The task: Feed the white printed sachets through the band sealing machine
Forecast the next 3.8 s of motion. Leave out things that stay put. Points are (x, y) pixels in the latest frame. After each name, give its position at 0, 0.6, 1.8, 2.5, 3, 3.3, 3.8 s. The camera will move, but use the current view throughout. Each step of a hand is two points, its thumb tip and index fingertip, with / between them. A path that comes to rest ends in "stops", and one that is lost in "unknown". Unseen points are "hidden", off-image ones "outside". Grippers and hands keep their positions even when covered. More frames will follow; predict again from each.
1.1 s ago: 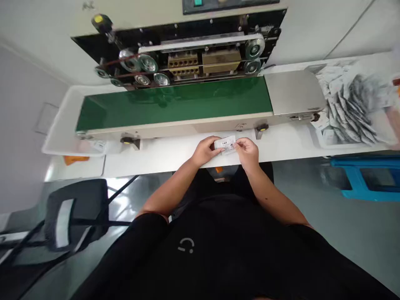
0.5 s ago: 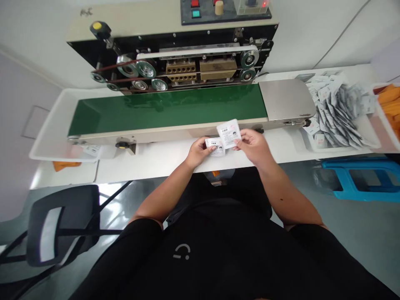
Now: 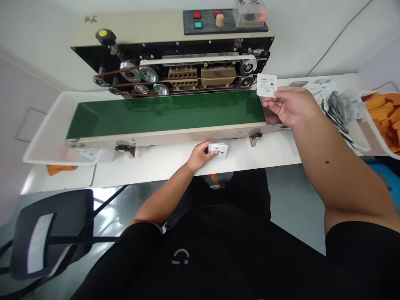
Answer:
white printed sachet: (267, 85) (108, 105) (108, 105) (108, 105) (108, 105) (108, 105) hidden
white printed sachet: (218, 151) (217, 150) (259, 103) (245, 85) (218, 88) stops
white printed sachet: hidden hidden (216, 154) (215, 154) (215, 152) (222, 148) (268, 90)
right hand: (274, 96)/(274, 91) (254, 87)/(253, 93) (265, 106)/(268, 105) (246, 78)/(258, 81) (222, 152)/(225, 151) (222, 154)/(224, 156) (274, 100)/(269, 101)

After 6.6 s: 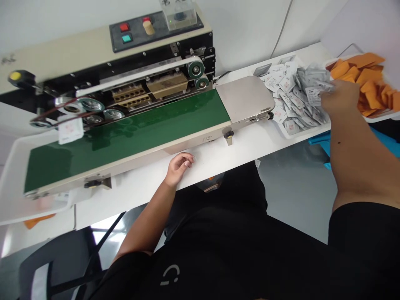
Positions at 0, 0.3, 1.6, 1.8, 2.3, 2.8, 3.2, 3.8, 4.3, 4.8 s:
stack of white printed sachets: (319, 82) (311, 88) (262, 141) (207, 165) (203, 160) (202, 162) (204, 163) (204, 159) (205, 159) (201, 162)
left hand: (188, 162)/(192, 158) (189, 163)/(193, 159) (200, 170)/(199, 163) (201, 172)/(194, 153) (201, 167)/(199, 157) (202, 169)/(195, 154) (203, 169)/(199, 156) (204, 169)/(198, 153) (204, 170)/(198, 151) (200, 168)/(197, 152)
right hand: (321, 96)/(325, 88) (310, 108)/(311, 98) (248, 148)/(249, 133) (206, 169)/(199, 160) (199, 165)/(198, 154) (201, 170)/(200, 156) (203, 169)/(202, 159) (209, 160)/(210, 153) stops

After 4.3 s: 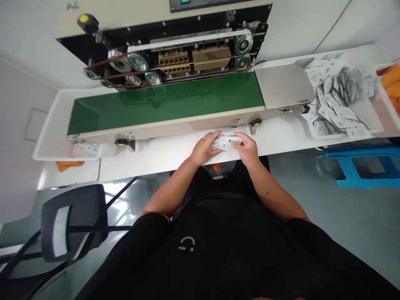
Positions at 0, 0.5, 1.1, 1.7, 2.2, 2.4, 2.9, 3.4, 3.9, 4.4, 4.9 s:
white printed sachet: hidden (227, 143) (235, 139) (262, 62) (235, 68) (221, 69) stops
white sachet with red stamp: hidden hidden hidden hidden hidden hidden hidden hidden (259, 115) (266, 59) (236, 65)
left hand: (222, 151)/(221, 132) (218, 149)/(220, 133) (218, 148)/(220, 137) (219, 148)/(220, 135) (219, 148)/(220, 134) (219, 148)/(220, 134) (221, 149)/(222, 137) (220, 148)/(221, 140) stops
right hand: (230, 143)/(232, 135) (230, 140)/(229, 135) (237, 137)/(236, 128) (272, 74)/(273, 66) (247, 67)/(247, 66) (254, 77)/(254, 75) (232, 137)/(228, 137) (236, 136)/(237, 137) (269, 126)/(270, 129) (276, 78)/(275, 73) (245, 71)/(246, 72)

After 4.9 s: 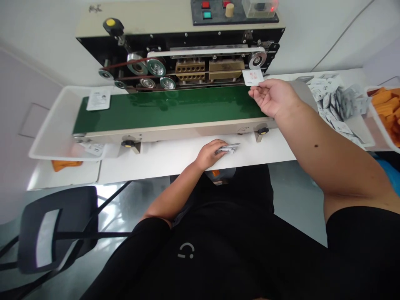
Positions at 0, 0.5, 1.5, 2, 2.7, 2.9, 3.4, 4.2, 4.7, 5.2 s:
white sachet with red stamp: (252, 77) (107, 94) (107, 94) (107, 94) (107, 94) (107, 94) hidden hidden hidden hidden
white sachet with red stamp: hidden hidden (269, 126) (278, 78) (247, 78) (236, 78) stops
white sachet with red stamp: hidden hidden hidden hidden hidden hidden hidden (264, 121) (271, 78) (242, 77)
right hand: (257, 82)/(258, 83) (253, 143)/(251, 142) (269, 137)/(271, 140) (281, 93)/(280, 90) (249, 82)/(254, 84) (255, 103)/(257, 102) (239, 147)/(234, 145) (270, 126)/(269, 125) (277, 87)/(276, 81) (258, 77)/(260, 72)

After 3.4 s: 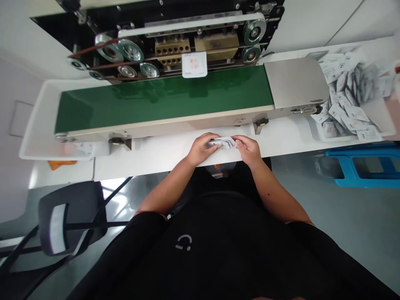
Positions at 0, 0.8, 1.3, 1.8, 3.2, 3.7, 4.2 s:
white sachet with red stamp: hidden (262, 112) (272, 58) (238, 58) (144, 72) stops
white sachet with red stamp: hidden hidden hidden hidden (236, 134) (286, 85) (275, 49)
right hand: (235, 142)/(230, 139) (268, 118)/(267, 117) (279, 68)/(279, 61) (255, 57)/(258, 51) (245, 135)/(244, 138) (293, 101)/(293, 104) (279, 54)/(288, 55)

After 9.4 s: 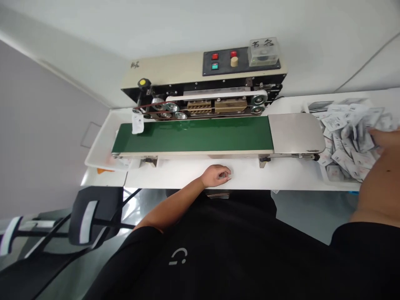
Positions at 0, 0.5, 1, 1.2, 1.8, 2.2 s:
stack of white printed sachets: (374, 125) outside outside (334, 155) (224, 169) (225, 166)
left hand: (230, 180)/(230, 176) (229, 177)/(228, 176) (228, 177)/(229, 176) (228, 179)/(230, 173) (223, 172)/(223, 164) (221, 171)/(219, 160)
right hand: (364, 134)/(379, 131) outside outside (327, 160)/(345, 151) (225, 172)/(222, 166) (226, 169)/(227, 167)

